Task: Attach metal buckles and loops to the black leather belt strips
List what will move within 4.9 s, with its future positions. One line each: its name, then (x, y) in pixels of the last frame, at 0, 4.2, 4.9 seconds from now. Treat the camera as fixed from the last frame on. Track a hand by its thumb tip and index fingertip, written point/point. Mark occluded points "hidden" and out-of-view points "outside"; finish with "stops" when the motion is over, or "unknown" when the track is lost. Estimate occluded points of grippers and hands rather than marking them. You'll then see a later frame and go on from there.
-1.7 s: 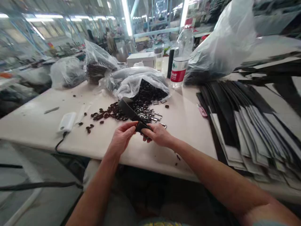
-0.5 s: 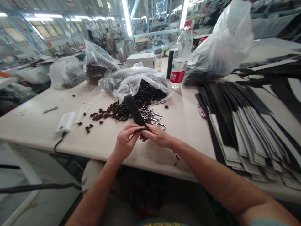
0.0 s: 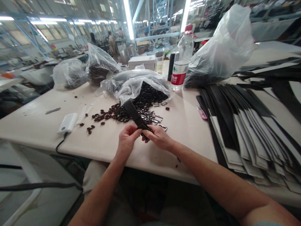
black leather belt strip: hidden (230, 100) (202, 104)
left hand: (143, 130)/(137, 131) (142, 130)/(144, 130) (141, 129)/(140, 120)
right hand: (141, 131)/(141, 136) (227, 102)/(230, 102) (211, 102)/(203, 103)

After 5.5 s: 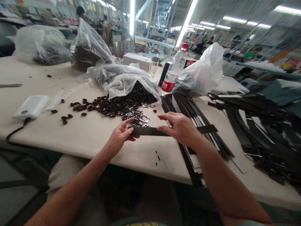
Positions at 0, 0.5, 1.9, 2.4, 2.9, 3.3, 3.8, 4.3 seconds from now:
black leather belt strip: (172, 131) (165, 131) (176, 133) (179, 136) (178, 136) (173, 137) stops
left hand: (135, 128)/(133, 119) (126, 124)/(123, 114) (134, 132)/(134, 138) (114, 114)/(116, 112) (124, 121)/(123, 121) (125, 122)/(125, 119) (124, 121)/(121, 122) (126, 124)/(126, 121)
right hand: (157, 127)/(156, 118) (131, 135)/(131, 123) (136, 127)/(138, 128) (139, 123)/(140, 122) (138, 123)/(138, 123) (133, 127)/(135, 128) (134, 126)/(136, 128) (132, 132)/(134, 132)

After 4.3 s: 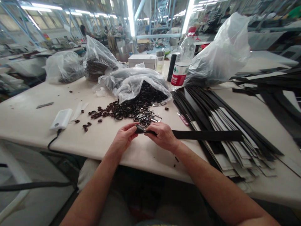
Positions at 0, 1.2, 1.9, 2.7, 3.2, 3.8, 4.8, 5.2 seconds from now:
black leather belt strip: (190, 135) (193, 135) (205, 139) (204, 147) (194, 144) (192, 143) (196, 151) (197, 152)
silver metal buckle: hidden hidden hidden (134, 118) (129, 121) (138, 126) (146, 130) (147, 130)
left hand: (137, 127)/(137, 124) (145, 131)/(146, 133) (143, 121)/(143, 122) (136, 117)/(134, 118) (129, 120)/(128, 118) (137, 123)/(136, 121) (145, 130)/(142, 129) (146, 132)/(143, 129)
right hand: (144, 133)/(146, 133) (142, 139)/(142, 127) (156, 119)/(157, 120) (158, 116)/(159, 114) (148, 126)/(149, 124) (147, 128)/(147, 128) (150, 134)/(146, 135) (145, 134)/(147, 136)

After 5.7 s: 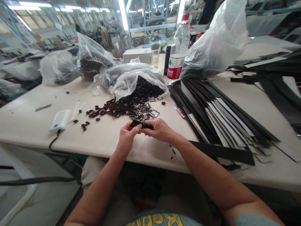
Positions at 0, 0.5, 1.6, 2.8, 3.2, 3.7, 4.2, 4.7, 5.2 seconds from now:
black leather belt strip: (194, 146) (183, 143) (150, 134) (160, 112) (143, 104) (140, 104) (139, 101) (148, 88) (149, 87)
silver metal buckle: (142, 126) (143, 126) hidden (125, 120) (133, 123) (143, 126) hidden hidden hidden
left hand: (141, 125)/(139, 126) (142, 126)/(140, 125) (122, 121)/(142, 120) (122, 120)/(122, 120) (137, 128)/(136, 125) (144, 128)/(145, 127) (152, 130)/(152, 133) (137, 124)/(137, 124) (140, 119)/(142, 119)
right hand: (141, 130)/(143, 132) (143, 129)/(143, 132) (141, 127)/(141, 132) (136, 140)/(133, 139) (144, 121)/(138, 116) (139, 128)/(135, 126) (145, 120)/(141, 124) (154, 108)/(152, 114) (156, 106)/(154, 112)

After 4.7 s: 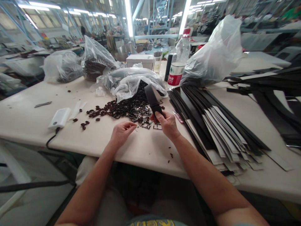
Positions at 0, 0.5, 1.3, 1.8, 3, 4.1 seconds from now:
black leather belt strip: (150, 93) (151, 92) (146, 93) (140, 103) (137, 107) (138, 107)
left hand: (136, 126)/(136, 127) (140, 122)/(141, 121) (139, 117)/(141, 117) (138, 123)/(137, 119) (136, 123)/(135, 121) (143, 131)/(145, 126)
right hand: (155, 112)/(152, 117) (156, 110)/(154, 116) (152, 114)/(151, 119) (144, 121)/(144, 126) (140, 128)/(142, 132) (140, 131)/(139, 132)

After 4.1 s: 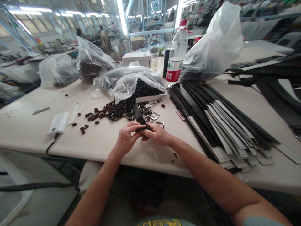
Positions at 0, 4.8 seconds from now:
left hand: (143, 131)/(145, 127) (132, 127)/(133, 125)

